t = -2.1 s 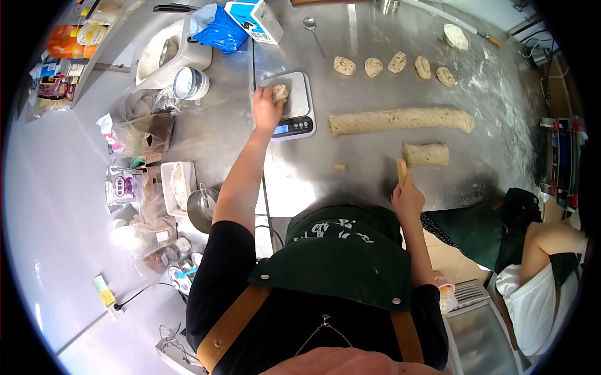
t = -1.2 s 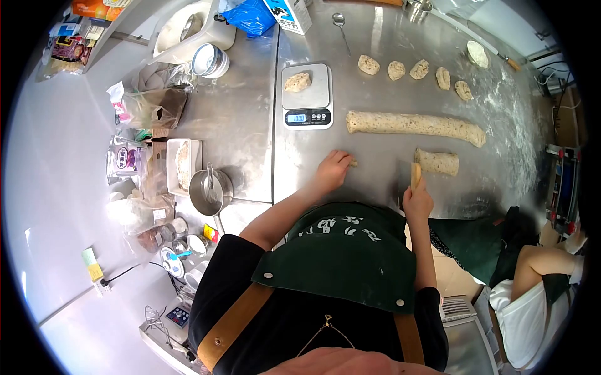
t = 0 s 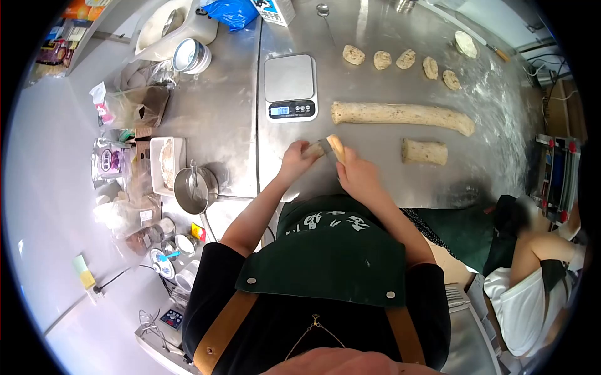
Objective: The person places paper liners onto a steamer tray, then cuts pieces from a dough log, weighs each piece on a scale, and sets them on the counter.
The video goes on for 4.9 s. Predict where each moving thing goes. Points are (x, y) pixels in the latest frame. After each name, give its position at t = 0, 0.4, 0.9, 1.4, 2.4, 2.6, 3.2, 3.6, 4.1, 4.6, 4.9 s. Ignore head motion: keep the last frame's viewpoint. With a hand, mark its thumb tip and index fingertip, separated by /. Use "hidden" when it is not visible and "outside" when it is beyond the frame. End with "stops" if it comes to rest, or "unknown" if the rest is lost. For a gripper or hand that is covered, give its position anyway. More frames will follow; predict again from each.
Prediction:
wooden-handled dough scraper: (332, 149) (318, 148) (350, 146) (392, 167) (395, 167) (396, 166) (377, 161) (350, 152) (347, 145) (375, 152) (378, 160)
speckled dough piece: (313, 151) (307, 153) (300, 150) (286, 76) stops
left hand: (316, 155)/(307, 144) (316, 157)/(308, 147) (301, 158)/(295, 145) (285, 87)/(278, 64) (311, 154)/(318, 142) (316, 153)/(324, 143) (338, 154)/(340, 149) (338, 151)/(339, 146) (330, 147)/(332, 143) (338, 152)/(339, 150) (320, 136)/(321, 133)
right hand: (341, 164)/(347, 155) (327, 162)/(330, 155) (353, 161)/(360, 151) (389, 179)/(397, 169) (392, 178)/(401, 169) (391, 178)/(401, 169) (377, 174)/(385, 162) (352, 166)/(359, 156) (353, 160)/(356, 148) (373, 167)/(382, 153) (376, 173)/(386, 159)

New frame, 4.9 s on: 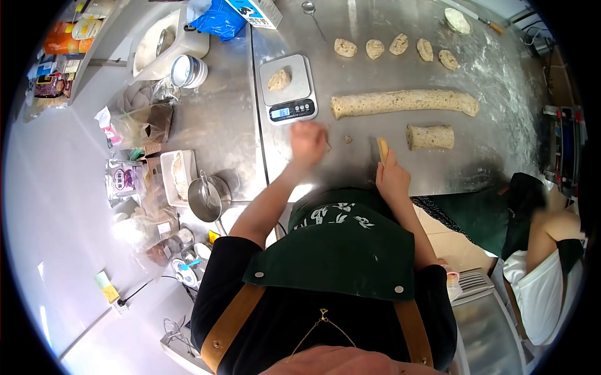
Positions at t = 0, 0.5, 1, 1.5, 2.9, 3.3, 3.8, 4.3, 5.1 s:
wooden-handled dough scraper: (382, 151) (383, 150) (384, 150) (385, 149) (381, 150) (388, 151) (416, 154) (443, 156) (431, 131)
speckled dough piece: (279, 81) (279, 81) (279, 81) (279, 81) (290, 84) (385, 62) (478, 66) (470, 64) (470, 64)
left hand: (321, 133)/(322, 130) (270, 85)/(272, 73) (258, 109)/(251, 99) (269, 114)/(266, 107) (286, 92)/(288, 75) (380, 69)/(390, 56) (470, 66)/(481, 67) (430, 96)/(438, 93) (414, 143)/(419, 125)
right hand: (381, 164)/(390, 149) (383, 163)/(391, 148) (383, 163)/(391, 148) (383, 163)/(391, 149) (382, 164)/(390, 149) (392, 166)/(398, 151) (417, 167)/(423, 152) (440, 168)/(449, 159) (431, 146)/(438, 138)

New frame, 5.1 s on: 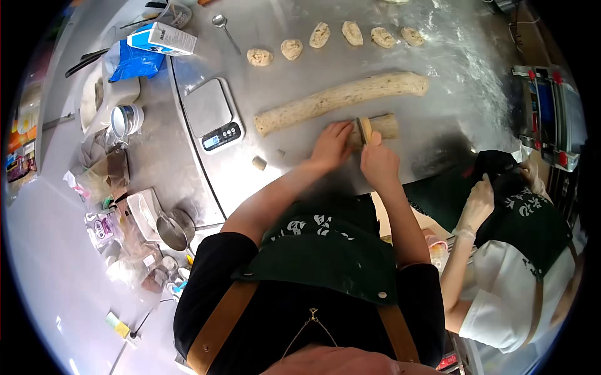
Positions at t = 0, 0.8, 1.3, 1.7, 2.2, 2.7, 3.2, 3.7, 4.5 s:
wooden-handled dough scraper: (364, 131) (372, 177) (364, 176) (330, 163) (329, 165) (329, 163) (327, 162) (307, 168) (290, 167)
speckled dough piece: (354, 136) (355, 144) (334, 158) (223, 140) (198, 114) (199, 113) (204, 115) (285, 162) (285, 173)
left hand: (349, 145)/(352, 125) (353, 154)/(354, 140) (329, 167)/(330, 152) (214, 137)/(201, 130) (203, 124)/(182, 109) (206, 121)/(188, 105) (208, 122)/(198, 110) (286, 168)/(281, 157) (286, 184)/(285, 170)
right hand: (366, 148)/(374, 138) (371, 191)/(380, 180) (365, 189)/(375, 177) (328, 178)/(336, 162) (328, 179)/(336, 164) (328, 177)/(336, 162) (327, 176)/(335, 161) (312, 181)/(319, 167) (298, 181)/(302, 171)

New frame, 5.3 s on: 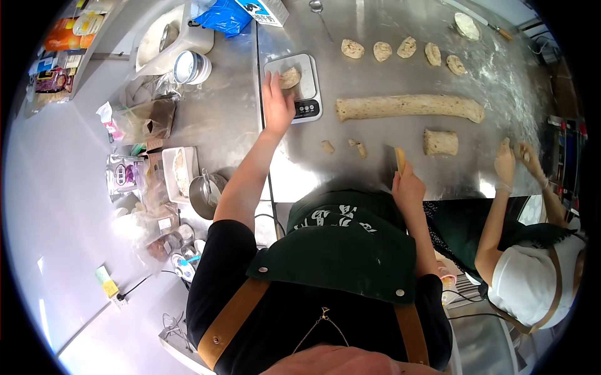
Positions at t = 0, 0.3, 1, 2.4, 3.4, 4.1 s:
wooden-handled dough scraper: (399, 160) (397, 159) (397, 160) (397, 159) (393, 157) (366, 152)
left hand: (289, 94)/(277, 72) (307, 139)/(306, 124) (319, 148)/(322, 140) (298, 127)/(298, 115) (356, 149)/(363, 144) (350, 156)/(351, 153)
right hand: (397, 174)/(405, 164) (397, 174)/(405, 163) (397, 173)/(405, 163) (397, 172)/(404, 161) (393, 171)/(402, 160) (365, 164)/(374, 156)

